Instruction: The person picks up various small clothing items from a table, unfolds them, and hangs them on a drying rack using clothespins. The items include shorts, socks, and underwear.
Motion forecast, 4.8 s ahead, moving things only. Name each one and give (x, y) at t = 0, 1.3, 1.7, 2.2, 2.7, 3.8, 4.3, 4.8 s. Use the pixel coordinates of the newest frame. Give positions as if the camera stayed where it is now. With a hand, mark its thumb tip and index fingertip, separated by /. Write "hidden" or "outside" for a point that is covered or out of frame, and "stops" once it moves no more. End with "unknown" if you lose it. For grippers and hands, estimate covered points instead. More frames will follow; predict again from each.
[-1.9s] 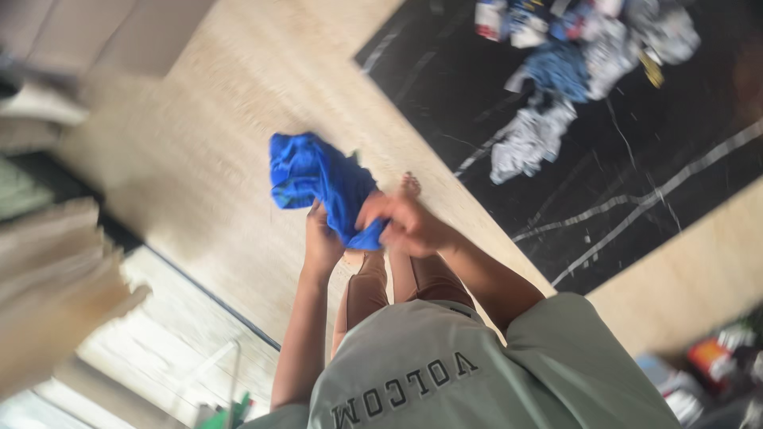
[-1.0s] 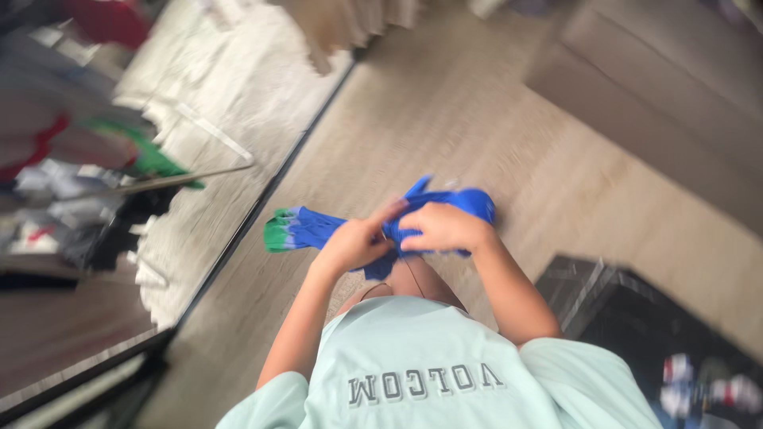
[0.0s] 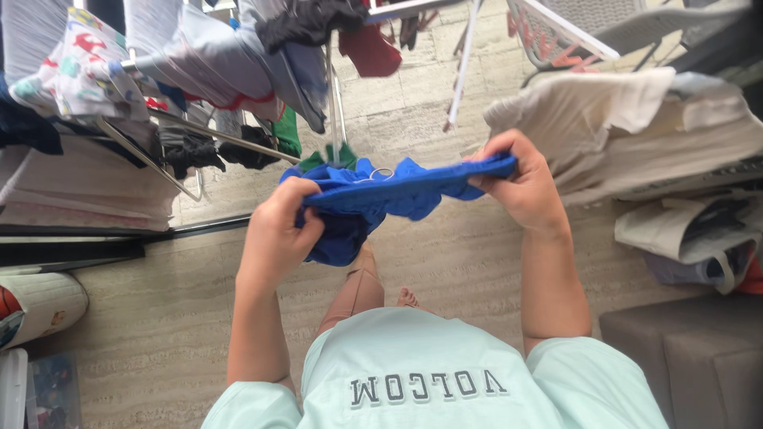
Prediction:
dark blue pants with green cuffs: (334, 220) outside outside outside outside outside outside outside
bright blue shorts: (405, 187) outside stops
left hand: (312, 208)/(311, 189) outside outside outside outside outside outside outside
right hand: (468, 175)/(481, 154) outside outside outside outside outside unknown

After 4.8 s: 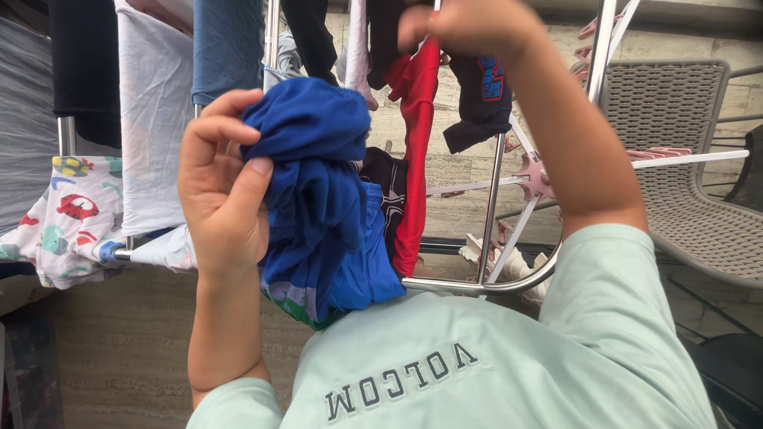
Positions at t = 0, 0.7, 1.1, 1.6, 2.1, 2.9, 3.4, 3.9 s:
dark blue pants with green cuffs: (308, 191) (602, 259) (645, 264) (684, 301) (576, 293) (575, 305) (477, 317) (458, 291)
bright blue shorts: (372, 256) (372, 256) (372, 256) (372, 256) (372, 256) (372, 256) (372, 256) (344, 250)
left hand: (271, 162)/(252, 144) (458, 311)/(481, 283) (473, 273)/(472, 240) (460, 247)/(478, 224) (500, 232)/(534, 208) (485, 242)/(494, 229) (430, 343)/(426, 321) (352, 250)/(350, 223)

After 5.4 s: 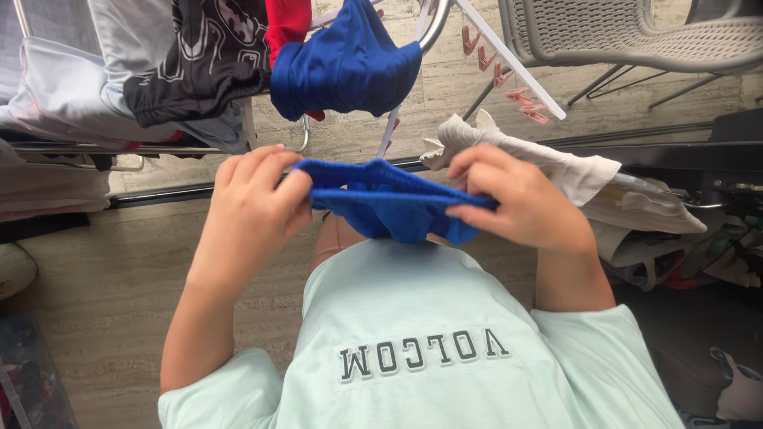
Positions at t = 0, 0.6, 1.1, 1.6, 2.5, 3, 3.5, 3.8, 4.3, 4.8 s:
bright blue shorts: (391, 200) (379, 189) (445, 168) (384, 174) (353, 209) (342, 139) (376, 129) (377, 123) (418, 84) (418, 84)
left hand: (304, 199)/(300, 182) (362, 188)/(371, 170) (408, 179)/(411, 160) (385, 165)/(392, 159) (330, 194)/(325, 184) (341, 135)/(340, 125) (372, 103)/(368, 90) (375, 97)/(370, 84) (377, 131)/(370, 106) (417, 248)/(424, 241)
right hand: (450, 215)/(464, 193) (397, 208)/(405, 181) (437, 166)/(436, 152) (443, 188)/(438, 144) (378, 185)/(377, 172) (405, 79)/(413, 54) (416, 81)/(415, 67) (418, 74)/(419, 61) (441, 118)/(454, 91) (439, 286)/(449, 281)

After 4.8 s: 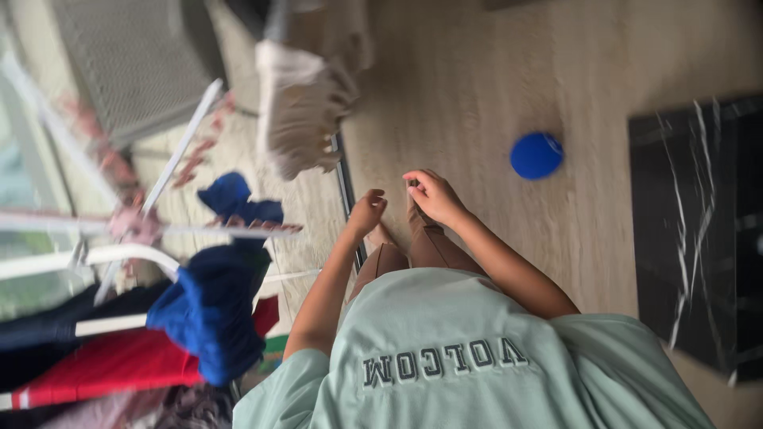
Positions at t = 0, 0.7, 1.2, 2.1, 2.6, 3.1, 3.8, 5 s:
left hand: (386, 200)/(383, 190) (590, 259)/(588, 251) (680, 210)/(673, 208) (759, 207)/(748, 203) outside outside (691, 279)/(682, 270) outside
right hand: (411, 188)/(406, 177) (639, 295)/(637, 286) (715, 265)/(710, 260) outside outside outside (760, 231)/(741, 225) (343, 379)/(346, 374)

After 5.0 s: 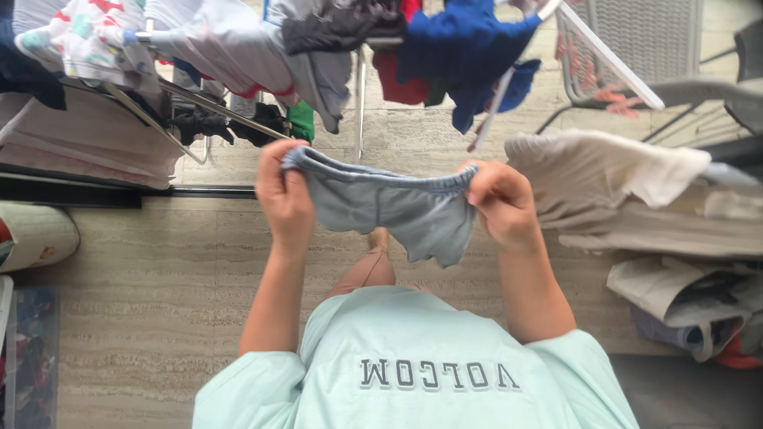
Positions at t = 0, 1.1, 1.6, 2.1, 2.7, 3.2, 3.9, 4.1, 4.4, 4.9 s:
light gray underwear: (387, 209) (335, 5) hidden hidden hidden hidden hidden hidden hidden hidden
left hand: (293, 162)/(301, 145) (478, 203)/(499, 185) outside outside outside outside outside outside outside outside
right hand: (470, 191)/(481, 197) (503, 192)/(512, 174) outside outside outside outside outside outside outside outside

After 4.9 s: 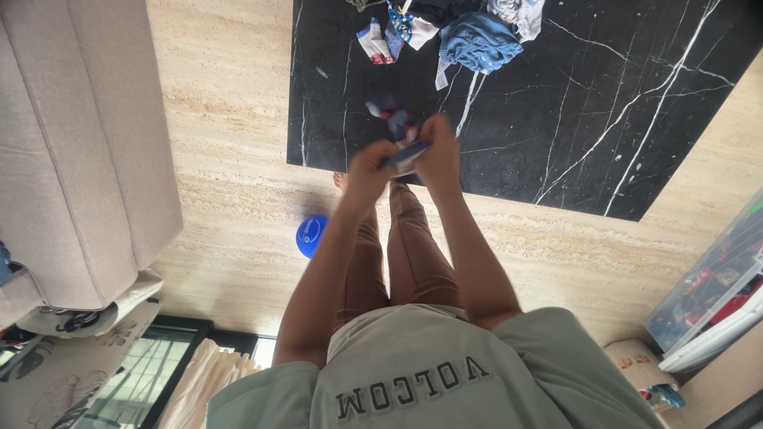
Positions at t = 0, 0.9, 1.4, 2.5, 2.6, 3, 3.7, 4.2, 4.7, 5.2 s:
blue, white and red Spider-Man sock: (399, 131) (366, 128) (378, 157) (376, 180) (379, 185) (403, 157) (386, 176) (387, 176) (344, 166) (343, 169)
left hand: (395, 171)/(401, 155) (363, 160)/(351, 158) (347, 157)/(347, 146) (370, 149)/(372, 152) (380, 149)/(382, 147) (376, 158)/(381, 156) (366, 148)/(365, 148) (364, 156)/(366, 154) (277, 175)/(285, 174) (336, 162)/(338, 163)
right hand: (405, 148)/(423, 134) (399, 140)/(405, 133) (387, 170)/(381, 163) (392, 180)/(372, 179) (397, 189)/(373, 182) (418, 146)/(398, 147) (409, 170)/(387, 171) (406, 170)/(375, 169) (400, 134)/(404, 143) (369, 61)/(381, 25)

